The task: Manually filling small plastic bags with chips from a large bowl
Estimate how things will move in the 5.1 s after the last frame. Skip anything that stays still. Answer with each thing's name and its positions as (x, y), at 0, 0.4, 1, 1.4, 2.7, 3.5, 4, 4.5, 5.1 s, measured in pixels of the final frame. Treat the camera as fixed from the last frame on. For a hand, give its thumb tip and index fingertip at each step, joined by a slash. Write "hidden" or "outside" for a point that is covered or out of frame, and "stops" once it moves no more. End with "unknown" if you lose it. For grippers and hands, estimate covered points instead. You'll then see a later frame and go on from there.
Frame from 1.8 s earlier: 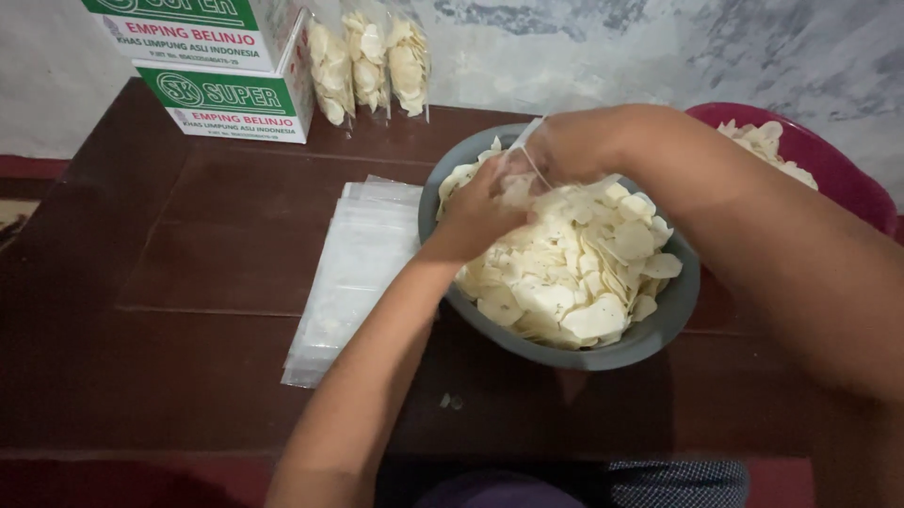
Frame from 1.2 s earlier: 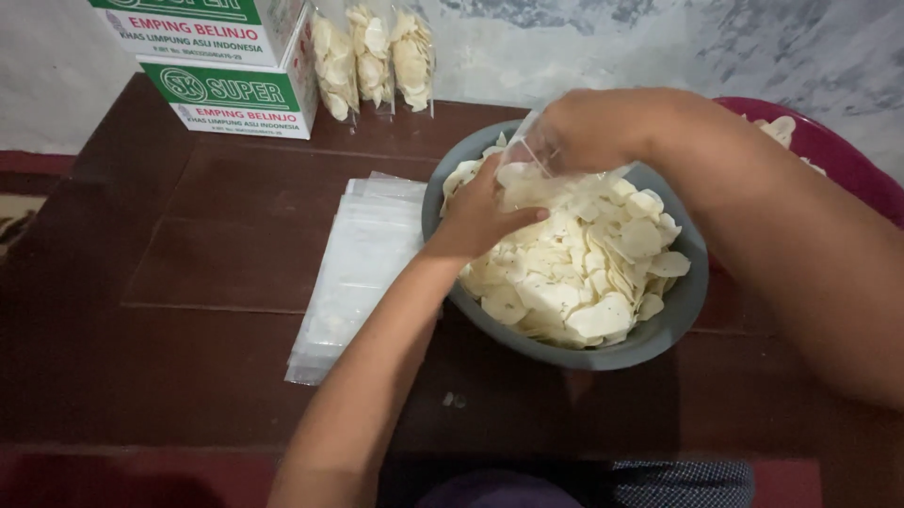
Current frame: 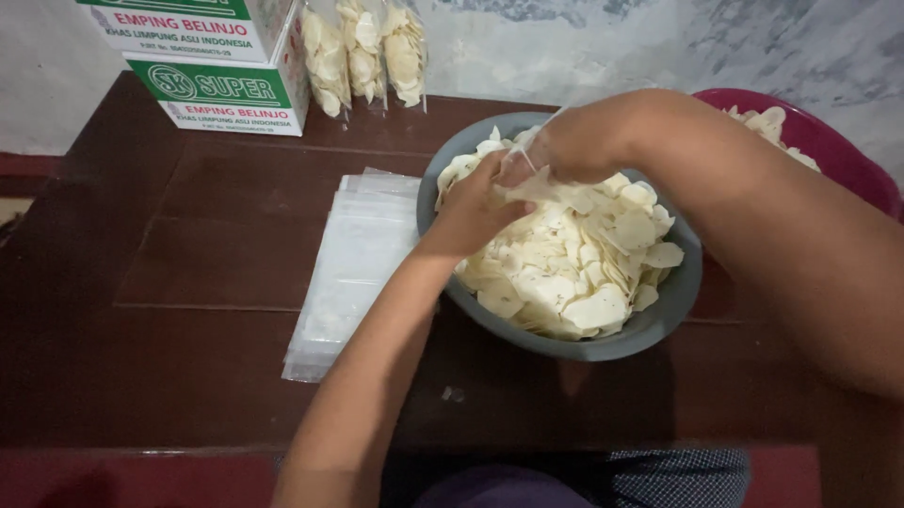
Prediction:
left hand: (529, 212)/(514, 157) (530, 205)/(519, 169) (530, 220)/(524, 156) (535, 225)/(526, 156) (542, 222)/(534, 165) (538, 215)/(524, 174) (542, 219)/(522, 167) (531, 224)/(520, 169) (536, 224)/(510, 172)
right hand: (569, 171)/(522, 182) (606, 161)/(537, 177) (546, 163)/(521, 174) (547, 178)/(516, 182) (578, 168)/(578, 191) (577, 167)/(539, 173) (580, 174)/(562, 178) (561, 161)/(542, 185) (555, 163)/(530, 174)

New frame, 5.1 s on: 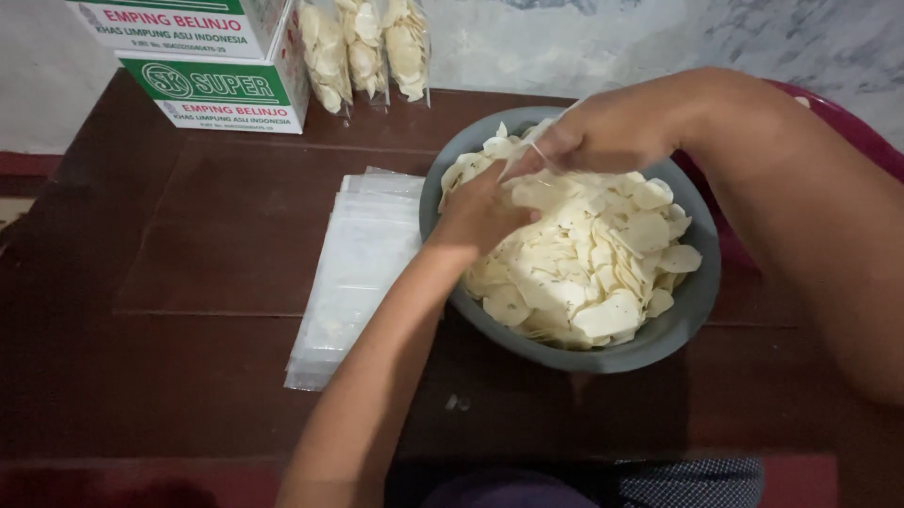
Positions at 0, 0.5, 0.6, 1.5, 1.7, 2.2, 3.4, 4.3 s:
clear plastic bag of chips: (537, 181) (539, 177) (537, 175) (536, 162) (544, 162) (540, 164) (552, 156) (533, 175)
handful of pale chips: hidden hidden hidden hidden hidden (569, 206) (624, 71) hidden
left hand: (534, 222)/(507, 168) (537, 211)/(529, 171) (542, 207)/(530, 166) (521, 198)/(503, 151) (532, 201)/(514, 153) (530, 201)/(513, 157) (526, 204)/(514, 158) (537, 209)/(505, 151)
right hand: (554, 159)/(528, 170) (555, 167)/(508, 185) (572, 160)/(540, 167) (660, 100)/(648, 84) (571, 223)/(582, 190) (544, 224)/(578, 206) (641, 81)/(631, 68) (548, 148)/(568, 162)

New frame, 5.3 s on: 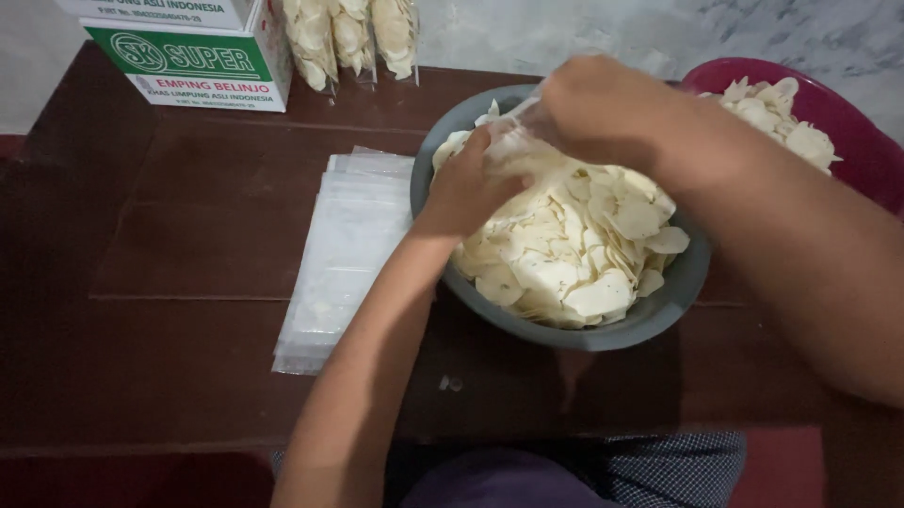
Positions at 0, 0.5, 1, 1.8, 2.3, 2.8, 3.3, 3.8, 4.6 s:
clear plastic bag of chips: (523, 152) (529, 150) (531, 154) (533, 154) (534, 144) (541, 141) stops
handful of pale chips: hidden hidden hidden hidden hidden hidden (619, 187) (674, 34) (543, 102)
left hand: (526, 184)/(504, 130) (537, 173)/(507, 124) (536, 181)/(505, 129) (529, 188)/(503, 138) (531, 179)/(512, 137) (533, 173)/(510, 125) (534, 171)/(514, 126) (521, 178)/(508, 132) (526, 191)/(513, 149)
right hand: (535, 122)/(551, 123) (596, 131)/(535, 140) (565, 140)/(526, 156) (503, 128)/(516, 136) (587, 116)/(567, 106) (585, 223)/(612, 194) (614, 189)/(625, 180) (724, 20)/(723, 18) (560, 86)/(550, 77)

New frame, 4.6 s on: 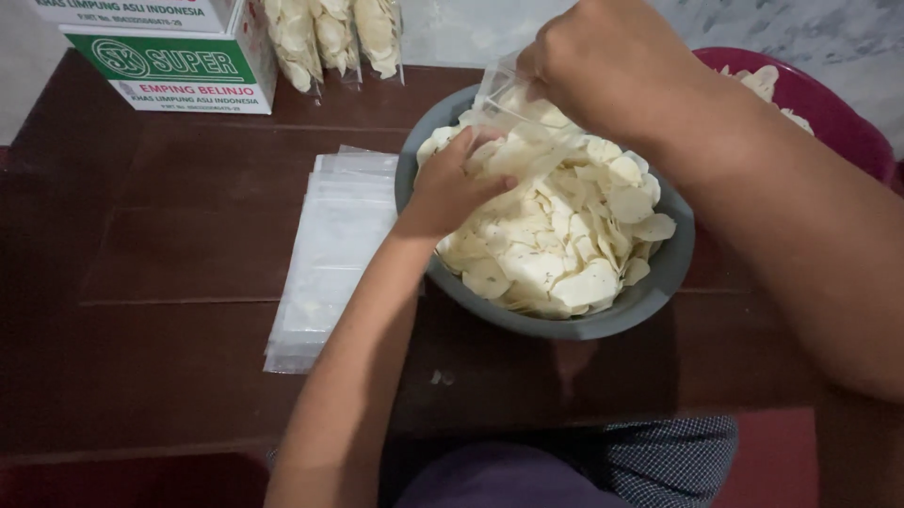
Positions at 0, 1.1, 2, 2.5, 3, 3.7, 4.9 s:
clear plastic bag of chips: (525, 134) (511, 151) (522, 157) (531, 148) (528, 155) (525, 160) (522, 140)
left hand: (513, 186)/(499, 144) (516, 168)/(510, 148) (537, 186)/(511, 128) (534, 189)/(507, 130) (532, 182)/(510, 133) (536, 193)/(507, 124) (524, 171)/(486, 124)
right hand: (541, 80)/(532, 71) (528, 125)/(526, 125) (555, 131)/(531, 154) (563, 120)/(548, 113) (541, 146)/(534, 144) (541, 140)/(573, 173) (603, 154)/(592, 145)

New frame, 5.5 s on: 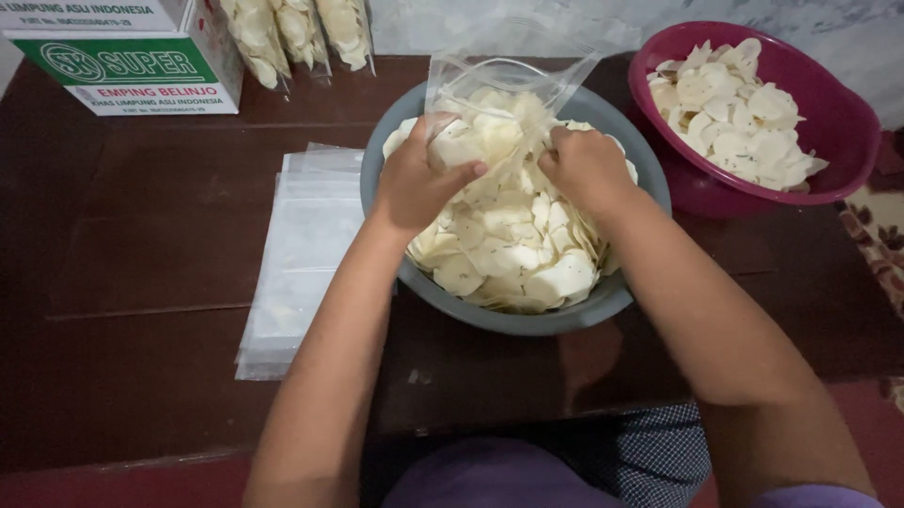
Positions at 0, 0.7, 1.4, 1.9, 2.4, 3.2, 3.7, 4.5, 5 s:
clear plastic bag of chips: (489, 127) (489, 127) (496, 125) (491, 128) (487, 129) (484, 96) (489, 95) (492, 104) (501, 109)
handful of pale chips: hidden (553, 145) (548, 35) (509, 60) hidden hidden hidden hidden hidden
handful of pale chips: hidden hidden hidden hidden hidden hidden (506, 184) (528, 161) (542, 22)
left hand: (490, 168)/(456, 118) (491, 168)/(457, 119) (484, 174)/(458, 122) (485, 173)/(458, 123) (480, 175)/(454, 126) (491, 109)/(450, 54) (487, 125)/(467, 73) (501, 125)/(467, 71) (498, 137)/(479, 71)
right hand: (539, 157)/(557, 155) (554, 151)/(557, 128) (582, 33)/outside (544, 76)/(525, 50) (524, 68)/(509, 60) (515, 249)/(468, 195) (528, 200)/(492, 178) (539, 168)/(509, 147) (554, 30)/outside

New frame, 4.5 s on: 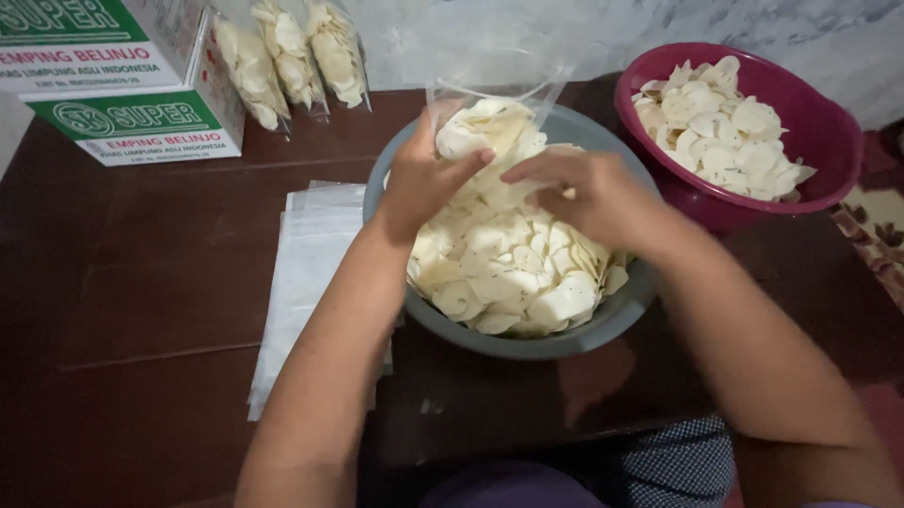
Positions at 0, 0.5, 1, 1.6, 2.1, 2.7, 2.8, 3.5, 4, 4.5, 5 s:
clear plastic bag of chips: (492, 134) (500, 140) (504, 137) (509, 150) (504, 149) (538, 152) (557, 159) (570, 151) (556, 154) (550, 157) (541, 165)
handful of pale chips: (528, 189) (537, 62) (517, 109) hidden hidden hidden hidden hidden hidden hidden hidden
left hand: (501, 155)/(466, 103) (499, 167)/(478, 104) (502, 169)/(480, 113) (511, 188)/(488, 119) (510, 177)/(475, 142) (522, 186)/(466, 180) (538, 193)/(498, 173) (565, 182)/(558, 123) (580, 180)/(550, 140) (554, 184)/(528, 138) (561, 216)/(524, 132)
right hand: (540, 196)/(509, 176) (549, 69)/(530, 42) (537, 94)/(536, 83) (532, 127)/(528, 120) (542, 114)/(523, 105) (607, 120)/(570, 126) (622, 130)/(586, 115) (586, 124)/(573, 116) (588, 122)/(591, 123) (567, 132)/(560, 135) (569, 138)/(558, 138)

